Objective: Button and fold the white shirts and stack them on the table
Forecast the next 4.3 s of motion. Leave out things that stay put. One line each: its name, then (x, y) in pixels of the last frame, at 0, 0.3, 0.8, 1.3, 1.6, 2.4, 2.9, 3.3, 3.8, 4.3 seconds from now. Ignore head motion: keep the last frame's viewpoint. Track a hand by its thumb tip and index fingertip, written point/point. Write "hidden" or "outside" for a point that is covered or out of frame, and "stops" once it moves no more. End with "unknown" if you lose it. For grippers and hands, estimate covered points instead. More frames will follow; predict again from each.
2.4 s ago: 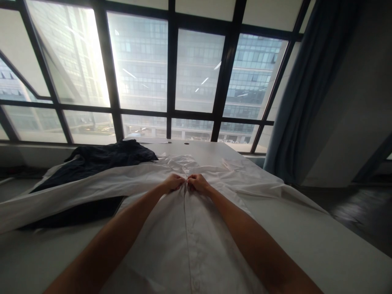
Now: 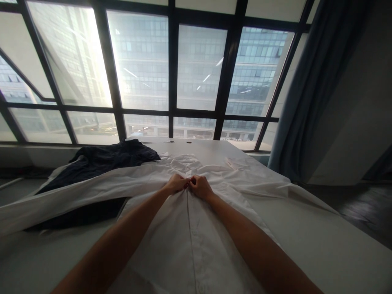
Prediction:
white long-sleeved button shirt: (189, 200) (189, 200) (189, 200) (189, 200) (189, 198) (190, 196) (190, 200) (191, 208) stops
left hand: (190, 180)/(186, 187) (190, 180)/(185, 186) (188, 180)/(186, 186) (189, 181)/(185, 188) (187, 182)/(186, 179) (185, 179)/(186, 173) (185, 190)/(185, 183) (181, 202)/(181, 191) (170, 258)/(157, 266) (149, 290)/(149, 283)
right hand: (190, 182)/(189, 184) (189, 182)/(188, 184) (191, 180)/(190, 183) (190, 181)/(192, 184) (191, 181)/(192, 185) (191, 176)/(193, 172) (193, 184)/(197, 178) (193, 196)/(198, 186) (201, 196)/(204, 190) (201, 196)/(204, 189)

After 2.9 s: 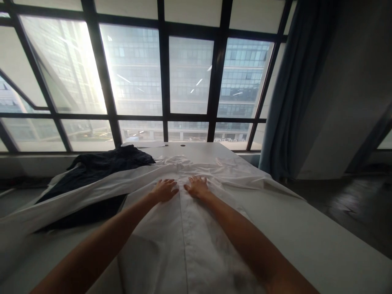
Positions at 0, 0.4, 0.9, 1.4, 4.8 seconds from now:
white long-sleeved button shirt: (183, 198) (183, 205) (187, 206) (185, 206) (188, 214)
left hand: (178, 189)/(178, 183) (174, 200)/(174, 190) (163, 244)/(152, 251) (146, 267)/(145, 263) (156, 168)/(157, 167)
right hand: (185, 184)/(189, 179) (184, 195)/(190, 185) (192, 194)/(195, 189) (192, 194)/(195, 188) (225, 225)/(220, 218)

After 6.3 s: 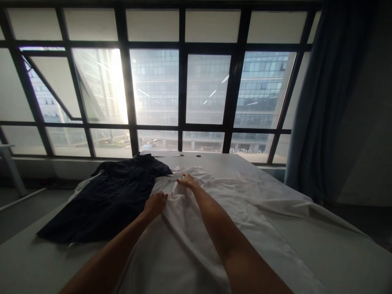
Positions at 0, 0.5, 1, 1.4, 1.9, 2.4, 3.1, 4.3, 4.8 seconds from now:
white long-sleeved button shirt: (199, 216) (198, 217) (194, 215) (195, 219) (194, 220) (205, 230) (214, 239) (211, 231) (206, 239)
left hand: (167, 194)/(164, 201) (168, 201)/(160, 201) (161, 195)/(157, 203) (161, 201)/(157, 205) (175, 208)/(176, 197) (177, 211)/(175, 200) (236, 286)/(237, 255) (199, 203)/(200, 207) (181, 213)/(177, 206)
right hand: (177, 181)/(181, 177) (178, 180)/(179, 177) (178, 176)/(177, 174) (174, 185)/(173, 181) (174, 191)/(174, 185) (236, 188)/(235, 190) (224, 225)/(234, 225) (266, 171)/(276, 162) (211, 228)/(207, 221)

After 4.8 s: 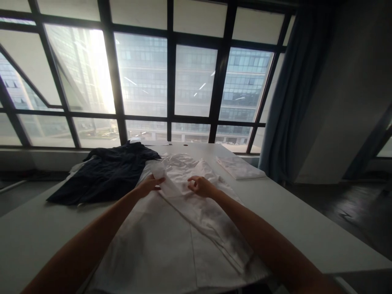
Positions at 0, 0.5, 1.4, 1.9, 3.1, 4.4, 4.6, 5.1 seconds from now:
right hand: (189, 189)/(187, 186) (198, 190)/(201, 187) (214, 183)/(212, 181) (215, 182)/(212, 180) (206, 185)/(207, 179) (194, 166)/(199, 162) stops

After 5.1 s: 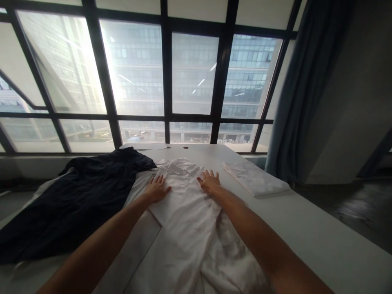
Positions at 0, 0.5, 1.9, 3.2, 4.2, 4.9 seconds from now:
white long-sleeved button shirt: (183, 211) (184, 215) (185, 225) (204, 225) (203, 225) (207, 230)
left hand: (171, 188)/(167, 180) (182, 206)/(178, 194) (126, 248)/(119, 244) (197, 270)/(200, 238) (191, 249)/(192, 226) (181, 193)/(183, 185)
right hand: (196, 179)/(202, 174) (183, 202)/(187, 190) (215, 213)/(217, 203) (215, 216)/(216, 203) (215, 219)/(211, 202) (180, 246)/(180, 223)

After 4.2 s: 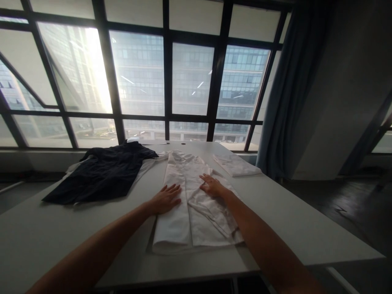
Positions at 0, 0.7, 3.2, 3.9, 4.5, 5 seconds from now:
white long-sleeved button shirt: (191, 189) (194, 194) (192, 190) (190, 191) (191, 192) (189, 198)
left hand: (182, 198)/(184, 189) (177, 173)/(179, 168) (188, 212)/(190, 196) (191, 211)/(192, 194) (195, 222)/(205, 211) (194, 203)/(200, 196)
right hand: (201, 187)/(199, 178) (175, 197)/(176, 188) (212, 190)/(208, 189) (193, 209)/(187, 204) (199, 193)/(199, 182) (198, 185)/(197, 181)

